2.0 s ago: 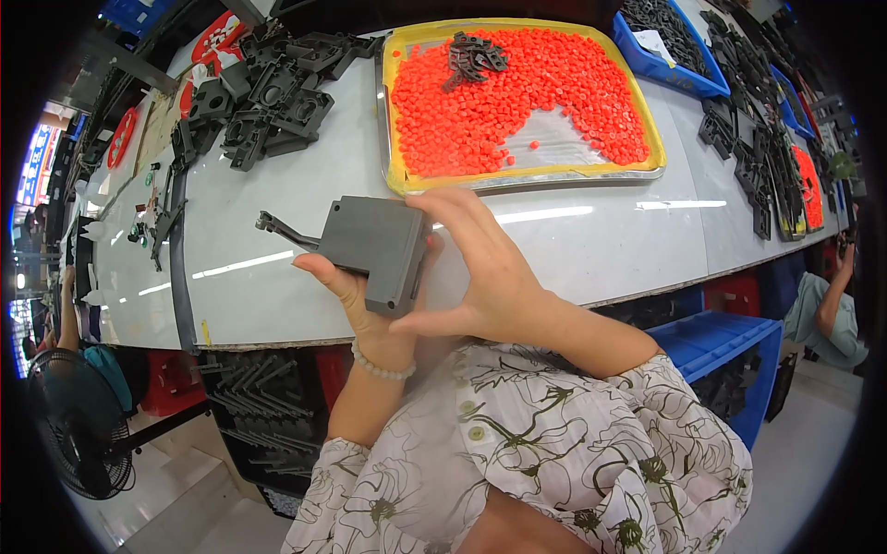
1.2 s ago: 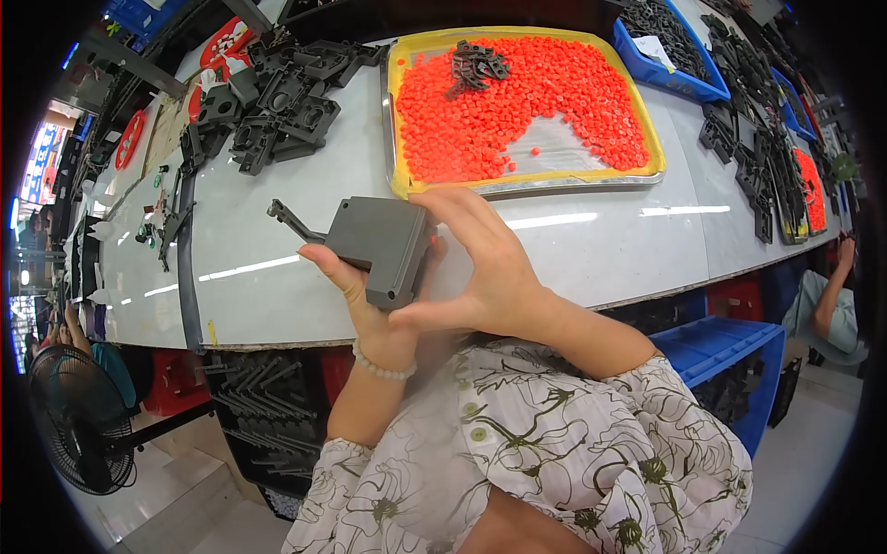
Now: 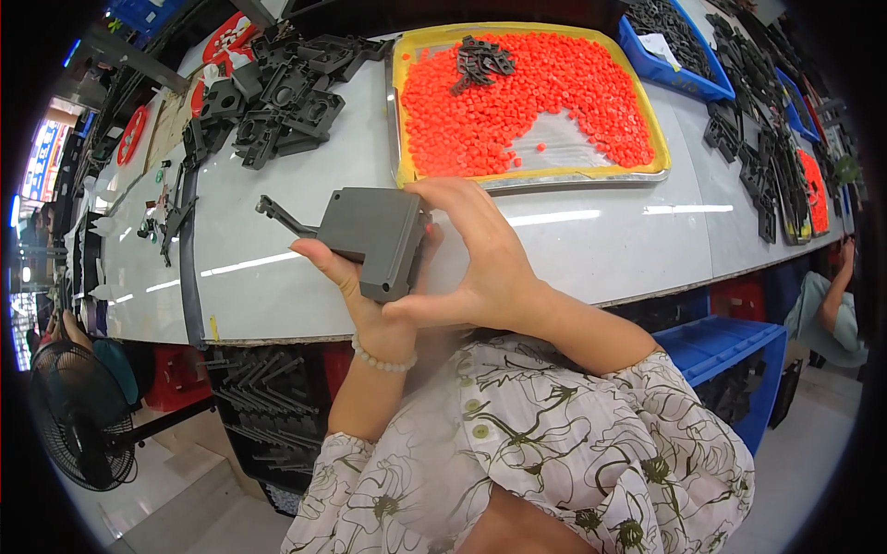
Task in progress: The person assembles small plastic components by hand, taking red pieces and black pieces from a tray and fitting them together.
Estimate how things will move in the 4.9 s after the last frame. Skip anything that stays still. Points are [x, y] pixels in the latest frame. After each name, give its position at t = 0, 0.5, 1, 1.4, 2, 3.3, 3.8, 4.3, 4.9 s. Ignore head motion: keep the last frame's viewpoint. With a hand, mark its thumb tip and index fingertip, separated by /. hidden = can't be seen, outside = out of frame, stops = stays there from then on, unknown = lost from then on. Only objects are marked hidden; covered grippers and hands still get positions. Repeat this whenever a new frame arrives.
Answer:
closed gray plastic housing with long arm: [371, 235] [370, 237] [364, 237] [384, 250] [405, 231] [254, 464] [284, 449] [295, 458] hidden
left hand: [298, 248]/[379, 198] [310, 251]/[352, 199] [289, 239]/[365, 197] [321, 261]/[364, 189] [383, 234]/[386, 187] [257, 466]/[246, 466] [277, 453]/[267, 441] [265, 459]/[269, 444] [227, 464]/[226, 463]
right hand: [398, 307]/[420, 186] [397, 311]/[418, 186] [396, 309]/[414, 192] [425, 246]/[415, 204] [428, 256]/[428, 196] [391, 311]/[369, 275] [386, 306]/[369, 272] [388, 316]/[360, 285] [339, 120]/[346, 67]

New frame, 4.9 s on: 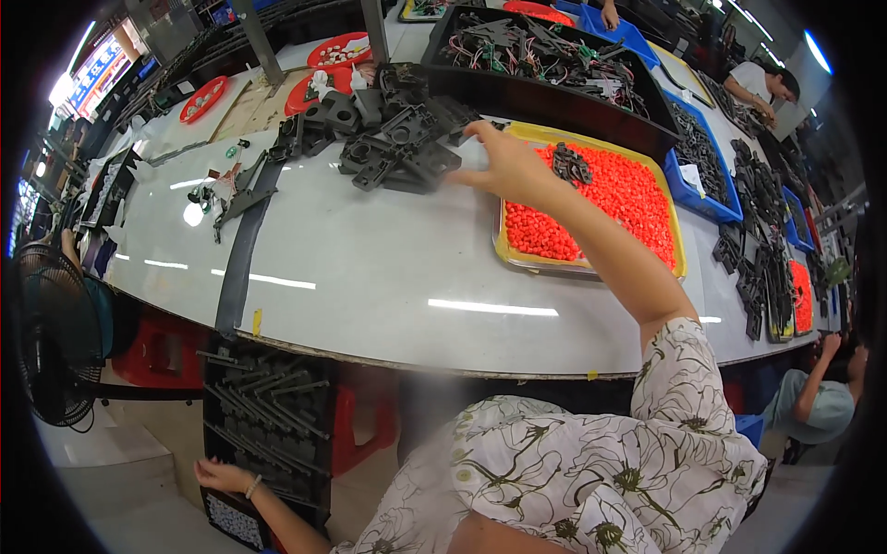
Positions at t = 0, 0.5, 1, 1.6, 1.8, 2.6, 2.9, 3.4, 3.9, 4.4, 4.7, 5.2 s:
open gray housing shell with round hole: [431, 161] [434, 186] [480, 192] [461, 201] [462, 205] [465, 207] [463, 207] [467, 206] [459, 199] [504, 282] [519, 295] [534, 308]
long gray arm piece with wired circuit board: hidden hidden hidden [575, 44] [618, 20] [652, 20] [654, 39] [692, 31] [659, 78] [553, 256] [547, 281] [550, 294]
left hand: [199, 462]/[196, 461] [452, 254]/[399, 187] [451, 169]/[491, 160] [420, 168]/[482, 178] [437, 176]/[481, 181] [450, 172]/[482, 179] [451, 174]/[481, 180] [458, 176]/[483, 177] [475, 204]/[469, 159] [539, 326]/[525, 231] [549, 335]/[536, 240] [564, 337]/[555, 277]
right hand: [455, 178]/[468, 135] [467, 214]/[463, 188] [591, 89]/[592, 90] [592, 39]/[591, 42] [619, 18]/[617, 19] [666, 48]/[659, 36] [672, 52]/[668, 42] [703, 50]/[702, 39] [690, 107]/[671, 83] [593, 267]/[584, 235] [579, 295]/[578, 266] [573, 303]/[575, 280]

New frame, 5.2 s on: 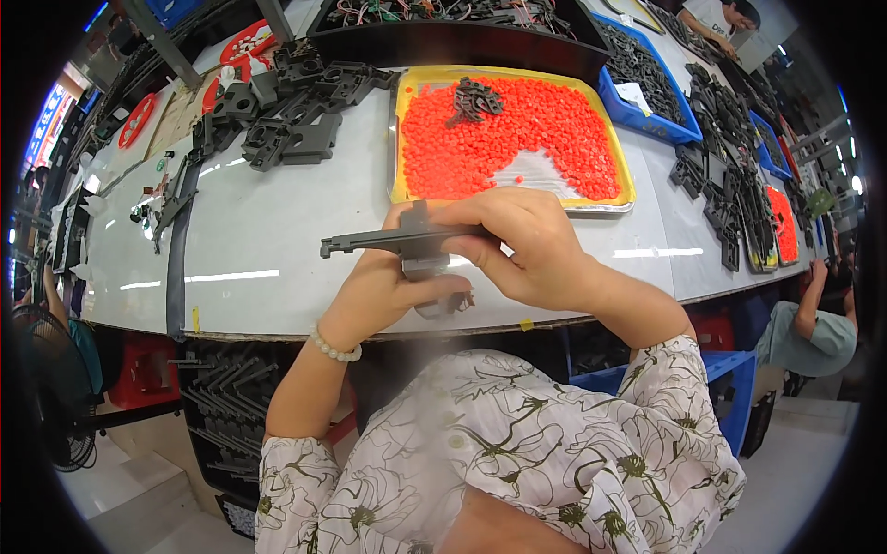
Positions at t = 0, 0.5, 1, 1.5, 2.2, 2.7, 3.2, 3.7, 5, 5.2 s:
open gray housing shell with round hole: [425, 259] [431, 256] [409, 275] [400, 275] [414, 276] hidden hidden hidden [415, 272] [414, 272]
long gray arm piece with wired circuit board: [417, 241] [424, 229] [372, 302] [339, 252] [360, 247] hidden hidden hidden [364, 240] [364, 239]
small black plastic piece: hidden hidden hidden [492, 102] [530, 156] stops
left hand: [464, 287]/[449, 220] [461, 282]/[451, 232] [427, 329]/[404, 226] [359, 292]/[398, 219] [384, 287]/[422, 229] unknown
right hand: [451, 248]/[445, 220] [477, 231]/[469, 204] [633, 170]/[629, 159] [503, 112]/[500, 97] [541, 178]/[527, 161] [540, 175]/[531, 162] [544, 182]/[538, 177] [530, 182]/[529, 180] [552, 182]/[548, 173] [557, 181]/[551, 172]

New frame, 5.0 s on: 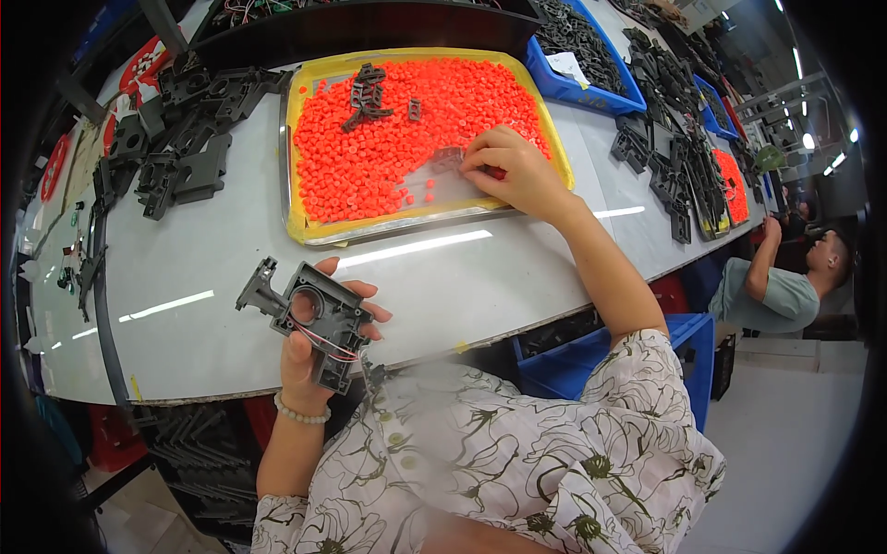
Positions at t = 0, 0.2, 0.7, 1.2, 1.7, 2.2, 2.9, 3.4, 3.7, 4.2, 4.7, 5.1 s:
small black two-hole button holder: [489, 170] [486, 168] [483, 166] [480, 165] [477, 164] hidden hidden hidden [489, 175] [488, 175] [487, 175] [457, 184]
right hand: [476, 176]/[471, 166] [482, 175]/[474, 165] [476, 189]/[471, 178] [465, 180]/[458, 169] [467, 173]/[464, 166] [482, 183]/[475, 178] [481, 179]/[481, 173] [479, 179]/[477, 178] [487, 184]/[483, 173] [478, 188]/[471, 171] [478, 180]/[469, 166] [473, 198]/[465, 183]

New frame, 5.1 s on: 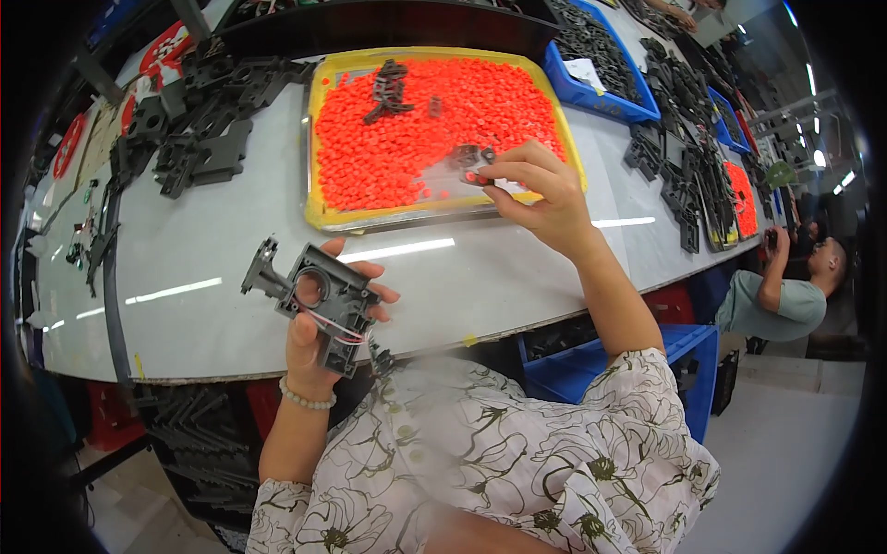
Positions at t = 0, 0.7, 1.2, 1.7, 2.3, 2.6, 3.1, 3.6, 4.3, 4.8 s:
open gray housing shell with round hole: [333, 301] [333, 293] [335, 281] [336, 281] [321, 281] [319, 276] [310, 279] [309, 283] [317, 288] [314, 278]
long gray arm piece with wired circuit board: [268, 273] [309, 318] [332, 296] [317, 295] [267, 283] [260, 275] [257, 296] [258, 303] [279, 318] [260, 289]
small black two-hole button holder: [478, 179] [381, 281] hidden hidden [365, 267] [363, 262] [358, 267] stops
left hand: [297, 319]/[340, 237] [363, 355]/[336, 219] [376, 345]/[341, 222] [362, 349]/[332, 226] [339, 331]/[307, 203] [328, 320]/[303, 200] [328, 325]/[300, 202] [329, 308]/[306, 207] [335, 315]/[318, 213] [306, 319]/[316, 208]
right hand: [493, 193]/[487, 178] [426, 298]/[390, 285] [413, 301]/[369, 271] [411, 299]/[388, 286] [390, 323]/[388, 277] [392, 297]/[381, 278] [402, 296]/[376, 265] [397, 316]/[380, 290] [387, 307]/[377, 278] [384, 361]/[354, 332]

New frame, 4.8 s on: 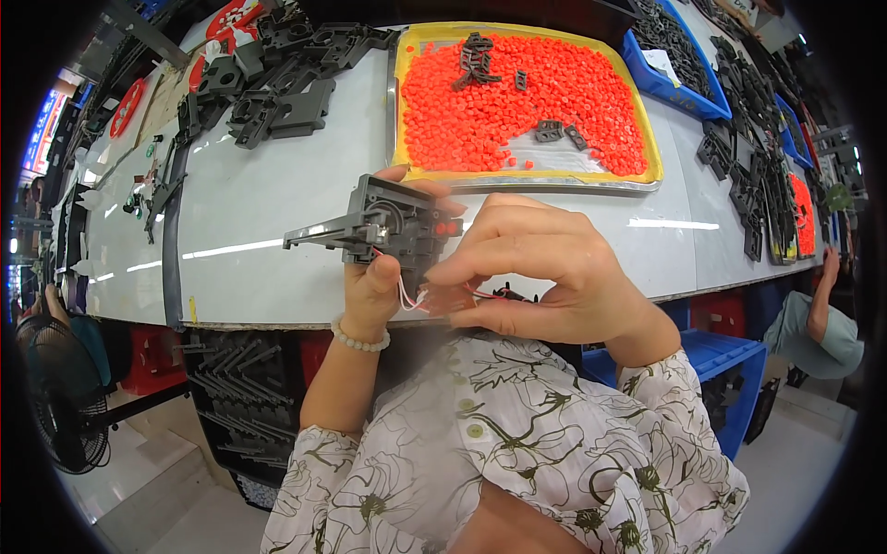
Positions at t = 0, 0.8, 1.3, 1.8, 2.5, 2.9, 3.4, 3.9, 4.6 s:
open gray housing shell with round hole: [398, 227] [396, 237] [377, 228] [369, 218] [382, 231] [390, 233] [384, 236] stops
long gray arm piece with wired circuit board: [340, 234] [315, 215] [304, 230] [302, 225] [303, 238] [317, 253] [321, 265] [325, 269] [338, 298]
small black two-hole button holder: [448, 227] [438, 222] [432, 219] hidden hidden hidden hidden hidden hidden
left hand: [389, 263]/[402, 163] [406, 270]/[417, 167] [361, 278]/[387, 156] [332, 244]/[385, 155] [420, 277]/[400, 165] [423, 263]/[396, 167] [424, 270]/[397, 172] [383, 277]/[401, 179] [413, 309]/[394, 186]
right hand: [464, 314]/[442, 278] [455, 246]/[441, 212] [452, 294]/[425, 258] [409, 276]/[372, 231] [447, 244]/[435, 212] [466, 256]/[455, 226] [459, 255]/[452, 226] [457, 245]/[441, 217] [457, 245]/[438, 215]

